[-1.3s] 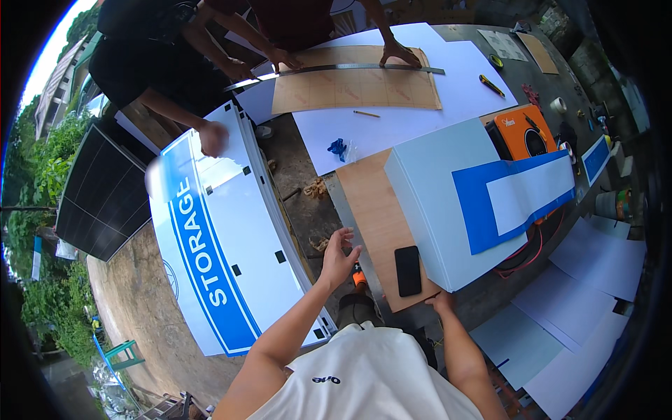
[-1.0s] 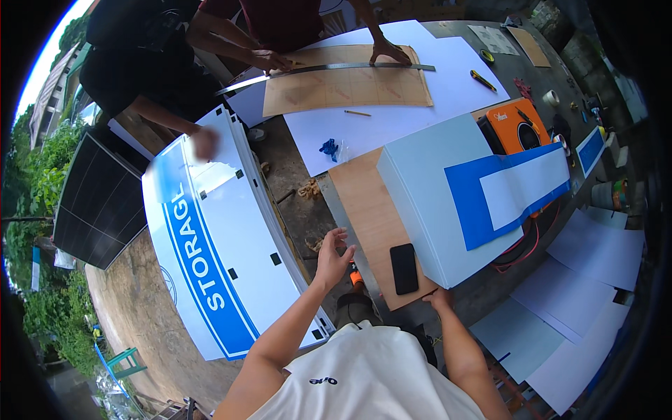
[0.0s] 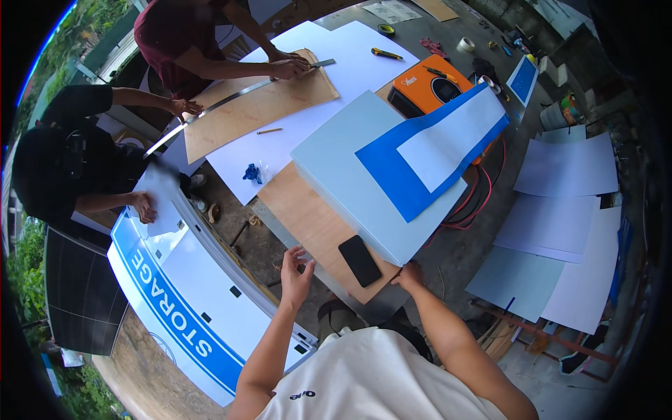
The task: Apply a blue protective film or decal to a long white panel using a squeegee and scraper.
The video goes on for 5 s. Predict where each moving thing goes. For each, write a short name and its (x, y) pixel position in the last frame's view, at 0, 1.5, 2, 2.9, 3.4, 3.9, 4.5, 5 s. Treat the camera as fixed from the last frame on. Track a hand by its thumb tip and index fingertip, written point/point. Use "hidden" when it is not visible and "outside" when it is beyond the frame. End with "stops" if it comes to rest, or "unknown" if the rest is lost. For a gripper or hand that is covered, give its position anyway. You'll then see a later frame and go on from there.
orange utility knife: (436, 72) (436, 72) (436, 72) (430, 75) (411, 69) (330, 94) (311, 92) (311, 92)
left hand: (313, 263)/(300, 249) (479, 299)/(480, 281) (522, 239)/(524, 221) (443, 79)/(425, 73) (425, 79)/(410, 64) (335, 81)/(317, 94) (456, 80)/(442, 68) (539, 124)/(535, 111)
right hand: (392, 284)/(401, 267) (462, 333)/(463, 336) (504, 300)/(502, 305) (542, 237)/(542, 240) (547, 205)/(547, 209) (542, 189)/(545, 194) (538, 191)/(540, 196) (543, 196)/(544, 201)

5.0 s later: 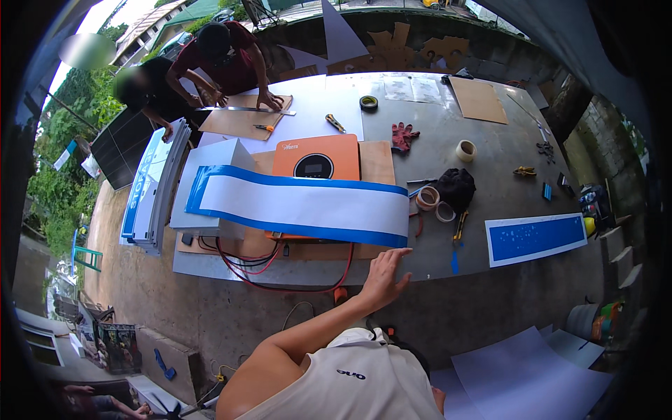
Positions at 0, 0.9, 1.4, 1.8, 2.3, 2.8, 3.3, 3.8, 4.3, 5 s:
left hand: (408, 274)/(408, 249) (523, 262)/(529, 241) (521, 295)/(526, 273) (526, 288)/(528, 268) (531, 276)/(530, 258) (545, 284)/(541, 269) (542, 277)/(537, 265) (549, 301)/(544, 292) (540, 306)/(535, 298) (544, 303)/(539, 297)
right hand: (427, 384)/(424, 389) (476, 378)/(474, 384) (529, 340)/(526, 344) (540, 332)/(537, 336) (555, 314)/(554, 316) (572, 258)/(571, 259) (570, 242)/(576, 231) (569, 236)/(572, 224) (547, 248)/(547, 228) (573, 243)/(577, 231)

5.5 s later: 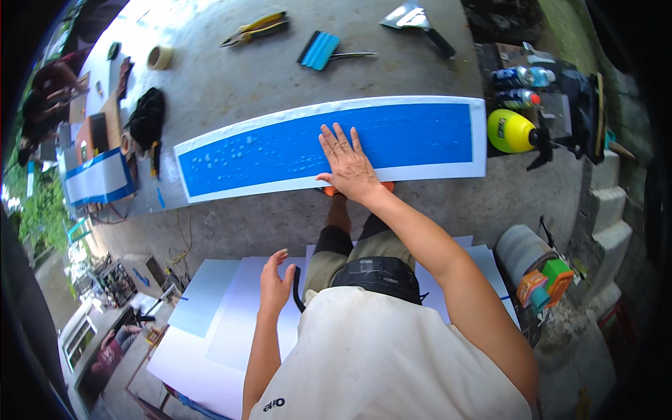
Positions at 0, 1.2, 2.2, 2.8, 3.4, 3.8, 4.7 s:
left hand: (292, 267)/(284, 252) (264, 288)/(256, 279) (259, 284)/(251, 275) (269, 264)/(261, 250) (297, 268)/(289, 253) (311, 264)/(303, 248) (444, 179)/(438, 127)

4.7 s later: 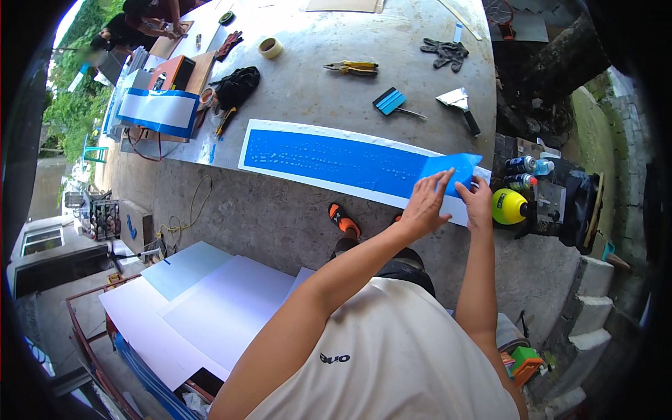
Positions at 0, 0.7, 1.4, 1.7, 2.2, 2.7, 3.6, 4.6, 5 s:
long blue vinyl film strip: (357, 164) (368, 56) (247, 59) (287, 102) (366, 175) (368, 181) (368, 186) (372, 180) (374, 179)
left hand: (448, 212)/(452, 168) (423, 57)/outside unknown
right hand: (457, 185)/(466, 178) (378, 159)/(371, 165) (390, 147)/(377, 155) (451, 174)/(448, 171) (486, 197)/(487, 197) (483, 205)/(486, 205) stops

